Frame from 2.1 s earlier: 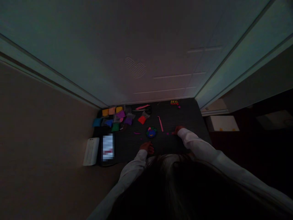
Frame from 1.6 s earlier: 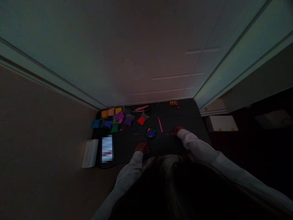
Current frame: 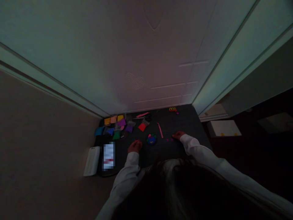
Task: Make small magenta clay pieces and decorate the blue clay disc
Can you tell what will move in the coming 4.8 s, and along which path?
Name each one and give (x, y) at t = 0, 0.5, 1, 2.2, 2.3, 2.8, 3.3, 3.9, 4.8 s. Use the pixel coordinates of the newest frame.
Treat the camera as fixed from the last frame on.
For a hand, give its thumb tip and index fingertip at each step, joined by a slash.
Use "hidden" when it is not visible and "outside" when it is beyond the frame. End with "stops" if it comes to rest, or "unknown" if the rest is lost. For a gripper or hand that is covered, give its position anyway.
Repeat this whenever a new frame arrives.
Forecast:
left hand: (141, 141)/(140, 141) (142, 141)/(140, 139) (145, 141)/(143, 138) (147, 141)/(144, 142) (147, 141)/(144, 142) (147, 142)/(145, 140) (148, 143)/(145, 139) stops

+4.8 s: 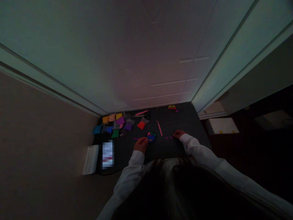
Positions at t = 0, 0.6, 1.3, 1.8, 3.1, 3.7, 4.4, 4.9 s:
small magenta clay piece: hidden hidden hidden hidden hidden (154, 128) (167, 135) (167, 136)
left hand: (148, 140)/(146, 139) (148, 139)/(147, 139) (148, 139)/(147, 138) (149, 140)/(147, 140) (150, 140)/(150, 138) (152, 130)/(154, 128) (157, 133)/(168, 132) (154, 135)/(167, 132)

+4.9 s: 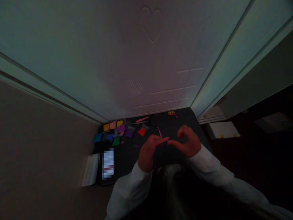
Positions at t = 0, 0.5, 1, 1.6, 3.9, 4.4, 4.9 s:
left hand: (156, 142)/(168, 138) (161, 145)/(168, 138) (163, 146)/(169, 140) (163, 145)/(169, 138) (155, 139)/(168, 139) unknown

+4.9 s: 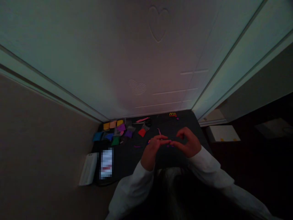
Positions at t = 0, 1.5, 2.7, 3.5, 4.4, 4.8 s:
small magenta clay piece: (170, 142) (168, 144) (172, 146) (172, 144) (177, 138) (183, 138)
left hand: (160, 142)/(169, 142) (167, 145)/(163, 134) (156, 142)/(155, 136) (159, 145)/(159, 139) (147, 140)/(146, 136) (145, 140)/(142, 137)
right hand: (172, 144)/(178, 137) (173, 146)/(169, 142) (174, 148)/(173, 146) (176, 145)/(172, 143) (181, 139)/(177, 138) (184, 140)/(183, 136)

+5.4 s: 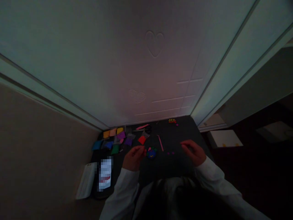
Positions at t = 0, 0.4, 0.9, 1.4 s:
left hand: (144, 149)/(142, 147) (143, 149)/(141, 151) (147, 149)/(146, 147) (156, 152)/(155, 148)

